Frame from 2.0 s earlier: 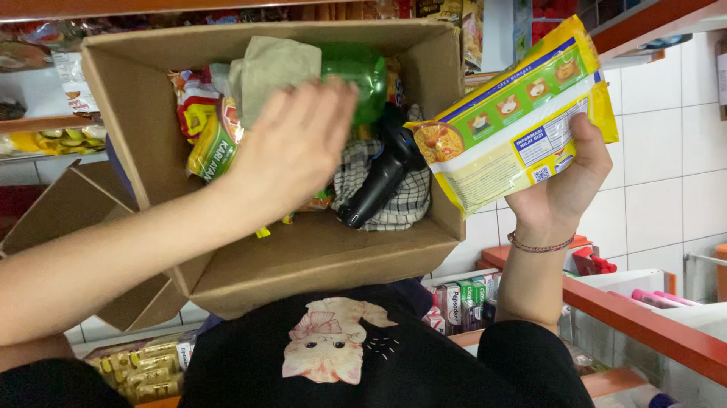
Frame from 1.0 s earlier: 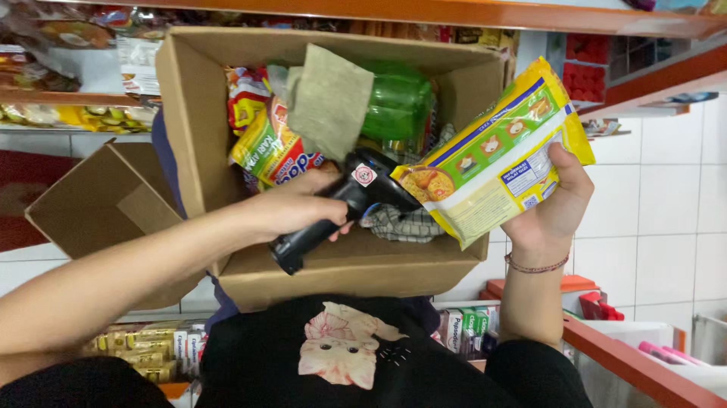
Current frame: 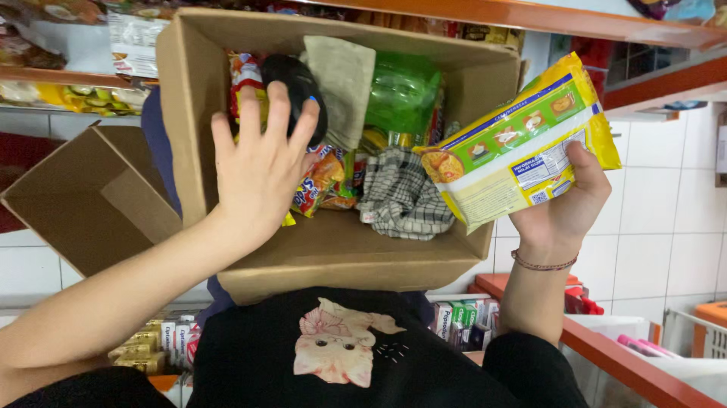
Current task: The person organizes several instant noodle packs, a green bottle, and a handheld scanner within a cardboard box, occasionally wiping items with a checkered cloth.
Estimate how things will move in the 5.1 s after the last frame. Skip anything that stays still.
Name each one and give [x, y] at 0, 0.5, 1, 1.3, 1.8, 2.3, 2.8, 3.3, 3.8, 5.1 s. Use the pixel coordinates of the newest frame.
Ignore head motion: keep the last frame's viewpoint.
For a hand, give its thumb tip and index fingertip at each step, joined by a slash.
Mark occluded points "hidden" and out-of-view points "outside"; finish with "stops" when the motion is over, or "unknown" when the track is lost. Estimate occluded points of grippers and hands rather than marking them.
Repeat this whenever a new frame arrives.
yellow Mie Sedaap noodle pack: [518, 145] [559, 184] [571, 177] [487, 80] [541, 180] [613, 155] [580, 184] [540, 135] [563, 147] [489, 183]
black handheld barcode scanner: [290, 108] [368, 149] [368, 149] [368, 149] [368, 149] [368, 149] hidden hidden hidden [368, 208]
black and white checkered cloth: [403, 195] [405, 170] [460, 116] [461, 147] [477, 108] [447, 142] [478, 186] [477, 186] [508, 192] [480, 141]
left hand: [303, 150]/[314, 97] [442, 231]/[442, 190] [433, 194]/[472, 149] [495, 246]/[564, 206] [471, 198]/[513, 166] [443, 221]/[464, 179] [488, 259]/[517, 239] [483, 267]/[541, 263] [500, 297]/[552, 294] [342, 231]/[336, 190]
right hand: [576, 146]/[558, 102] [621, 191]/[602, 151] [607, 189]/[597, 148] [541, 189]/[510, 137] [620, 160]/[562, 118] [711, 186]/[705, 116] [590, 171]/[536, 115] [567, 205]/[514, 146] [549, 177]/[520, 139] [526, 175]/[440, 142]

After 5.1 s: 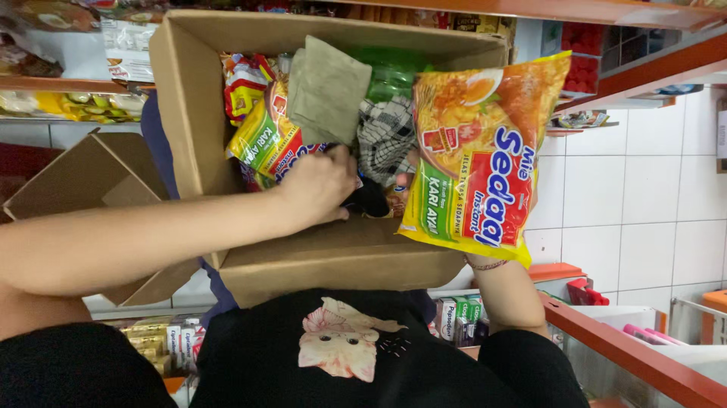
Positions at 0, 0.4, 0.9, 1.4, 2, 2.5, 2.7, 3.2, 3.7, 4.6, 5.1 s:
yellow Mie Sedaap noodle pack: [479, 159] [481, 165] [447, 127] [390, 193] [381, 182] [389, 133] [391, 124] [398, 130] [388, 146] [311, 108] outside
black handheld barcode scanner: [363, 195] [349, 194] [283, 115] [328, 135] [309, 108] [332, 177] [342, 170] [316, 154] [273, 99] [263, 114] [256, 125]
left hand: [339, 219]/[332, 178] [335, 215]/[331, 160] [298, 186]/[292, 145] [312, 181]/[335, 104] [302, 167]/[304, 111] [315, 216]/[312, 157] [323, 212]/[319, 155] [307, 197]/[295, 145] [298, 142]/[252, 128] [283, 155]/[275, 87] outside
right hand: [513, 147]/[430, 123] [550, 151]/[453, 123] [457, 173]/[458, 112] [393, 198]/[389, 131] [409, 198]/[401, 153] [402, 172]/[416, 131] [401, 167]/[413, 128] [404, 167]/[417, 127] [406, 181]/[423, 141] [341, 188]/[360, 119] outside

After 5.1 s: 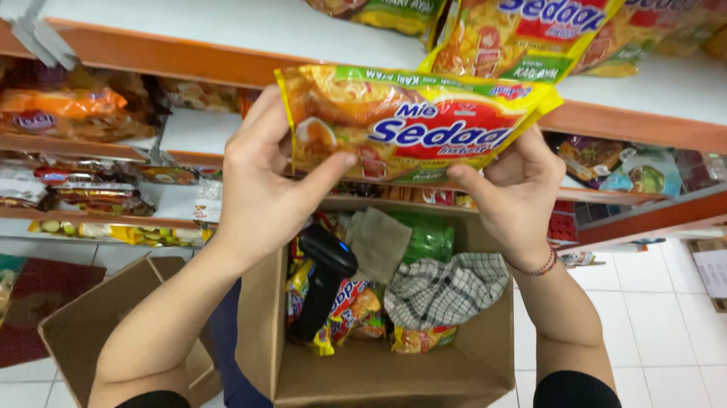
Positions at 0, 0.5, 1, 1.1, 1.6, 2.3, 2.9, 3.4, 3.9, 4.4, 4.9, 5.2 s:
yellow Mie Sedaap noodle pack: [415, 125] outside outside outside outside hidden hidden hidden hidden hidden hidden hidden
large open cardboard box: [381, 306] [381, 306] [381, 306] [381, 306] [381, 306] [381, 306] [385, 268] [390, 253] [394, 249] [393, 251] [386, 251] [391, 245]
left hand: [348, 157]/[333, 99] outside outside outside outside [376, 162]/[379, 139] [302, 242]/[280, 265] [296, 218]/[283, 238] [290, 206]/[278, 223] [290, 208]/[278, 224] [283, 201]/[275, 215] [292, 205]/[260, 223]
right hand: [459, 171]/[483, 125] [469, 44]/[521, 1] [460, 36]/outside [458, 34]/outside [456, 31]/outside [474, 117]/[503, 122] [493, 266]/[511, 287] [504, 246]/[510, 268] [508, 235]/[522, 262] [502, 231]/[517, 256] [496, 231]/[512, 257] [500, 255]/[523, 279]

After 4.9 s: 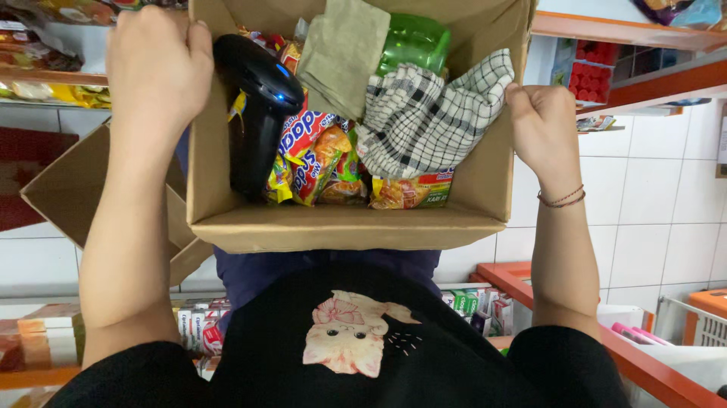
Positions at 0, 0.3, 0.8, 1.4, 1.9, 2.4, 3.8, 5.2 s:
large open cardboard box: [354, 111] [360, 102] [371, 101] [384, 112] [376, 109] [362, 109] stops
left hand: [190, 28]/[187, 53] [206, 35]/[165, 67] [182, 78]/[156, 108] [214, 69]/[192, 91] [212, 72]/[189, 90] [284, 98]/[254, 98] [299, 43]/[304, 53] unknown
right hand: [512, 82]/[527, 121] [511, 118]/[535, 150] [552, 120]/[565, 155] [550, 124]/[561, 155] [539, 117]/[555, 148] [531, 113]/[551, 139] [428, 147]/[431, 55] unknown

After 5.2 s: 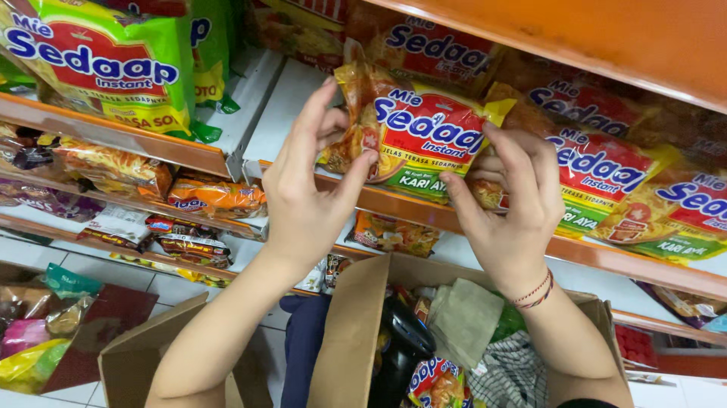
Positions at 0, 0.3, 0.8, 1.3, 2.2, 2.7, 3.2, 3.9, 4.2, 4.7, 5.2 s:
yellow Mie Sedaap noodle pack: [418, 136] [416, 128] [407, 154] hidden hidden hidden hidden hidden hidden hidden hidden
yellow Mie Sedaap noodle pack: hidden hidden hidden outside outside outside [577, 395] [558, 378] [522, 306] [495, 310] [519, 344]
pale green folded cloth: [463, 321] [463, 321] [463, 321] [463, 321] [463, 321] [461, 322] [458, 324] [500, 331] [519, 359] [508, 361] [487, 366]
left hand: [368, 149]/[332, 87] [368, 160]/[363, 125] [375, 213]/[373, 185] [451, 365]/[455, 348] outside outside [468, 355]/[444, 343] [507, 396]/[496, 360] outside outside/[588, 404] outside/[558, 407]
right hand: [451, 172]/[491, 133] [451, 167]/[478, 133] [456, 217]/[473, 190] [516, 372]/[518, 353] [510, 396]/[505, 375] outside/[540, 350] [566, 384]/[597, 357] [555, 374]/[587, 346] [563, 371]/[552, 334] [528, 379]/[532, 336] [570, 361]/[541, 346]

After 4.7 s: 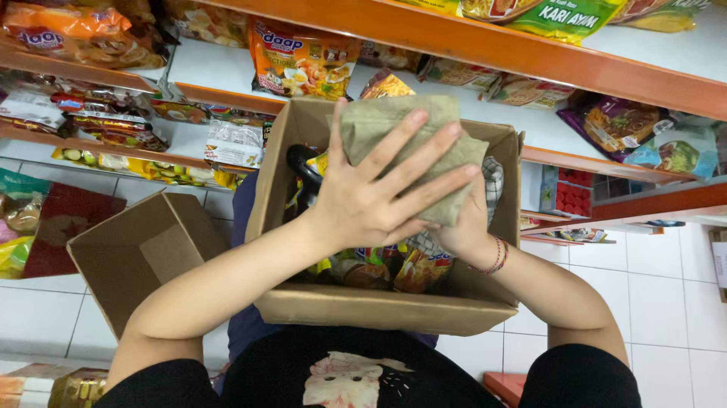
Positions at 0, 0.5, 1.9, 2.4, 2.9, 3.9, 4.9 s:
yellow Mie Sedaap noodle pack: [389, 91] [411, 122] [427, 142] [436, 174] [468, 143] [553, 230] [516, 200]
black and white checkered cloth: [483, 198] [483, 198] [483, 198] [483, 198] [483, 198] [461, 193] [473, 164]
pale green folded cloth: [409, 153] [400, 174] [343, 193] [389, 119] [389, 198] [331, 170] [331, 170]
left hand: [442, 218]/[470, 162] [421, 225]/[452, 186] [359, 219]/[378, 190] [434, 185]/[438, 108] [391, 238]/[430, 224] [455, 235]/[485, 226] [469, 228]/[501, 193]
right hand: [436, 178]/[444, 139] [476, 150]/[450, 143] [476, 135]/[435, 112] [471, 162]/[420, 137] [551, 127]/[488, 101] [612, 214]/[587, 187] [498, 197]/[468, 163]

